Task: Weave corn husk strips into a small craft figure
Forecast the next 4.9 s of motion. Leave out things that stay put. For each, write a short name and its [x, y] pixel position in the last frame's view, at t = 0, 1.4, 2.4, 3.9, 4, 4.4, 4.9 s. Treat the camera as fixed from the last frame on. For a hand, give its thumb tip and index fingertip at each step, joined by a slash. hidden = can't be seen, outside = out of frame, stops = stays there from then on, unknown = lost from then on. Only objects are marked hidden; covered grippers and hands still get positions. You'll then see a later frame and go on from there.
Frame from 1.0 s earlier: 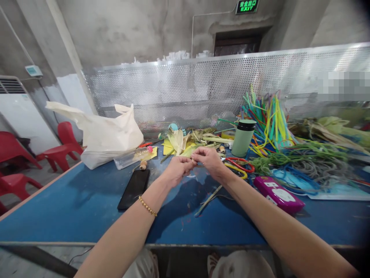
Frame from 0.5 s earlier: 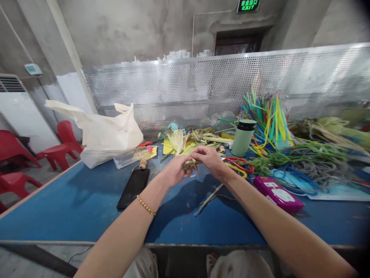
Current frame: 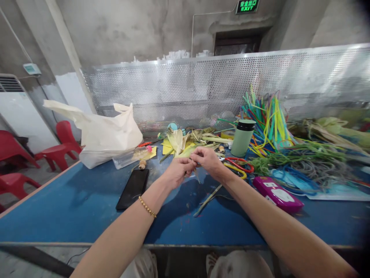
small woven corn husk figure: [191, 160] [188, 163] [186, 161] [185, 156] [185, 158] [186, 158] [186, 161]
left hand: [200, 165]/[194, 169] [195, 160]/[190, 163] [191, 153]/[191, 159] [188, 152]/[185, 153] [189, 153]/[186, 153] [192, 155]/[188, 153] [191, 156]/[187, 156]
right hand: [190, 156]/[194, 159] [191, 154]/[193, 160] [188, 154]/[191, 159] [188, 153]/[191, 159] [186, 158]/[189, 163] [187, 158]/[191, 164] [186, 160]/[188, 167]

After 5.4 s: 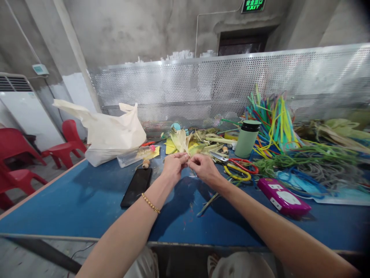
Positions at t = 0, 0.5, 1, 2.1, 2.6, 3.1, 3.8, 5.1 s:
small woven corn husk figure: [188, 160] [188, 160] [190, 156] [191, 158] [189, 158] [189, 158] [192, 158] [194, 167]
left hand: [193, 156]/[189, 156] [193, 156]/[189, 155] [194, 156]/[190, 152] [198, 156]/[194, 155] [198, 155]/[190, 160] [197, 156]/[191, 160] [201, 158]/[194, 164] [203, 164]/[197, 170]
right hand: [189, 163]/[191, 168] [189, 163]/[192, 169] [189, 159]/[195, 168] [193, 158]/[196, 160] [191, 159]/[193, 162] [191, 156]/[194, 160] [191, 154]/[198, 159] [192, 159]/[197, 163]

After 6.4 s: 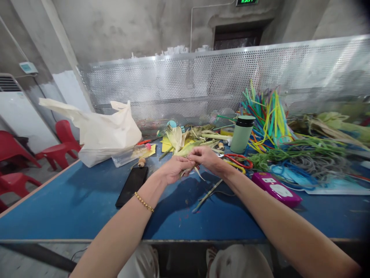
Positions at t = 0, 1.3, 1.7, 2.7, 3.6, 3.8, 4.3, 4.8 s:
small woven corn husk figure: [191, 168] [186, 160] [187, 160] [185, 157] [185, 155] [184, 155] [185, 155] [182, 157]
left hand: [199, 164]/[193, 169] [194, 158]/[188, 160] [195, 159]/[189, 162] [193, 153]/[188, 157] [188, 153]/[187, 153] [186, 152]/[185, 151] [189, 152]/[187, 150] [190, 152]/[185, 153]
right hand: [187, 158]/[192, 161] [189, 153]/[194, 158] [189, 154]/[194, 158] [189, 154]/[191, 159] [189, 153]/[192, 158] [190, 150]/[192, 154] [187, 154]/[190, 159] [185, 156]/[188, 161]

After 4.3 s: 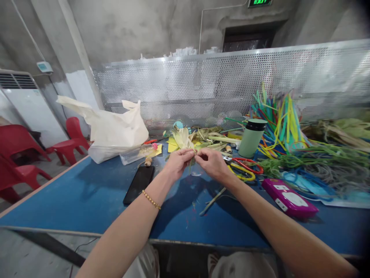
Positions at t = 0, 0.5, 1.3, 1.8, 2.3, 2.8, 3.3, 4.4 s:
right hand: [196, 156]/[198, 161] [193, 158]/[196, 163] [194, 158]/[198, 164] [193, 159]/[198, 165] [191, 159]/[197, 165] [203, 150]/[202, 156] [199, 155]/[200, 158] [196, 151]/[199, 154]

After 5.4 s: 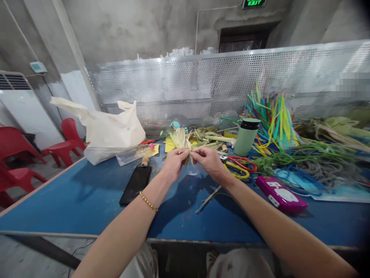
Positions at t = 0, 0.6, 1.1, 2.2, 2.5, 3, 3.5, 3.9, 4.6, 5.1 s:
left hand: [194, 151]/[191, 152] [194, 152]/[188, 156] [192, 153]/[187, 156] [195, 156]/[195, 151] [197, 156]/[195, 154] [192, 158]/[189, 162] [196, 156]/[197, 157] [196, 154]/[195, 154] [194, 152]/[191, 151] [193, 150]/[189, 157]

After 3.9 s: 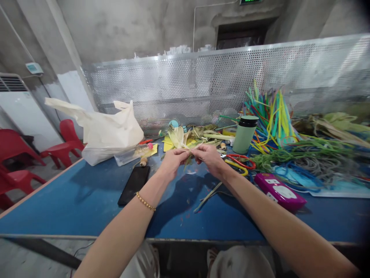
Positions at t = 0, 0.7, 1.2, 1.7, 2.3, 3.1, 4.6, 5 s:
small woven corn husk figure: [190, 154] [188, 154] [186, 155] [184, 156] [187, 153] [190, 158] [187, 161] [189, 159]
left hand: [194, 153]/[193, 153] [192, 150]/[189, 150] [191, 149]/[187, 156] [188, 150]/[184, 156] [192, 150]/[189, 153] [192, 157]/[187, 157] [194, 154]/[186, 159] [192, 158]/[189, 158]
right hand: [188, 149]/[194, 155] [186, 152]/[191, 155] [185, 154]/[188, 159] [183, 156]/[185, 161] [185, 153]/[189, 159] [191, 155]/[192, 160] [188, 159]/[192, 166] [190, 158]/[193, 164]

